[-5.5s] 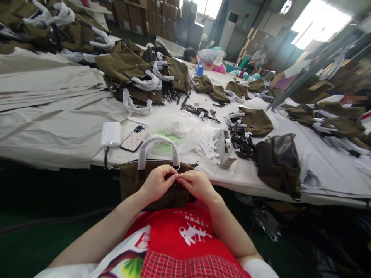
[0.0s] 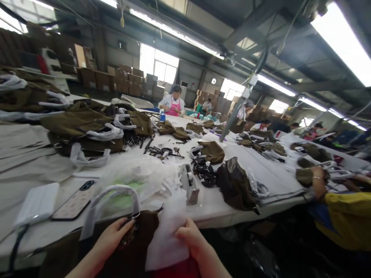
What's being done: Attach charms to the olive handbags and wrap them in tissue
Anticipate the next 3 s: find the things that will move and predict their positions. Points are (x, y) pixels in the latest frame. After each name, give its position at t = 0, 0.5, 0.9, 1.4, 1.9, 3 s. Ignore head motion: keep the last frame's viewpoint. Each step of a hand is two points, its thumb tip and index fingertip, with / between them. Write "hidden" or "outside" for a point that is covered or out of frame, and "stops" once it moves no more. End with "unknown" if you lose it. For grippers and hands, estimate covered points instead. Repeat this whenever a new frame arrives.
dark metal bag charm: (130, 226) (129, 223) (128, 220) (128, 230) (127, 234) (129, 233)
white tissue sheet: (168, 233) (154, 246) (143, 249) (131, 262) (118, 277) (117, 241)
right hand: (174, 235)/(171, 222) (166, 242)/(163, 240) (151, 220)/(151, 223) (128, 229)/(125, 230) (131, 221)/(127, 225) (127, 225)/(126, 226)

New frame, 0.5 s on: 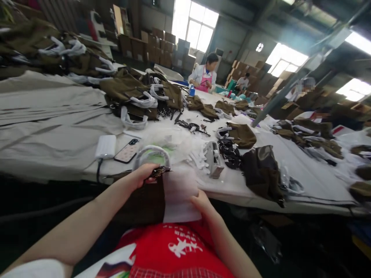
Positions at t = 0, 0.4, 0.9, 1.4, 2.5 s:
white tissue sheet: (181, 196) (174, 195) (166, 201) (158, 206) (156, 184)
right hand: (191, 197)/(188, 195) (181, 178)/(180, 179) (163, 178)/(162, 179) (166, 174)/(163, 175) (163, 175)/(162, 176)

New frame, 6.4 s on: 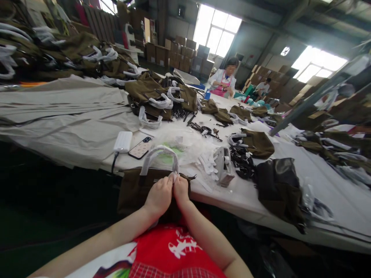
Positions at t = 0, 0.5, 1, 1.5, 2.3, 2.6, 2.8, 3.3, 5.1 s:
white tissue sheet: (173, 178) (158, 206) (157, 202) (157, 201) (166, 181) (163, 190) (159, 198) (161, 195) (150, 200)
left hand: (169, 186)/(173, 176) (172, 181)/(171, 187) (173, 181)/(173, 183) (173, 182)/(171, 184) (173, 183)/(171, 185) (175, 183)/(171, 187) (175, 185)/(171, 187) (174, 184)/(170, 187) (159, 185)/(161, 191)
right hand: (177, 173)/(173, 185) (174, 178)/(170, 186) (174, 181)/(176, 180) (175, 179)/(176, 174) (175, 176)/(174, 175) (183, 174)/(184, 170) (232, 170)/(230, 168) (231, 169)/(229, 171) (162, 188)/(164, 190)

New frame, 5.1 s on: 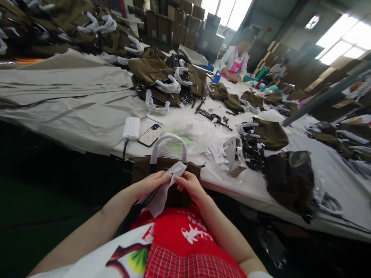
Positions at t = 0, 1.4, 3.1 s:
white tissue sheet: (163, 188) (169, 177) (174, 176)
left hand: (172, 174)/(173, 179) (157, 183)/(164, 165) (179, 177)/(176, 179)
right hand: (175, 177)/(176, 179) (177, 166)/(173, 176) (244, 170)/(239, 173)

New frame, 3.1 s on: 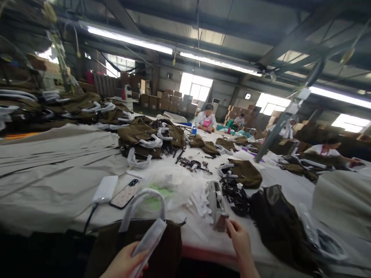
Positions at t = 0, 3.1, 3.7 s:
white tissue sheet: (147, 246) (150, 265) (149, 265)
left hand: (152, 245)/(150, 251) outside/(153, 276) outside/(154, 273)
right hand: (227, 219)/(225, 223) (226, 218)/(225, 225) outside

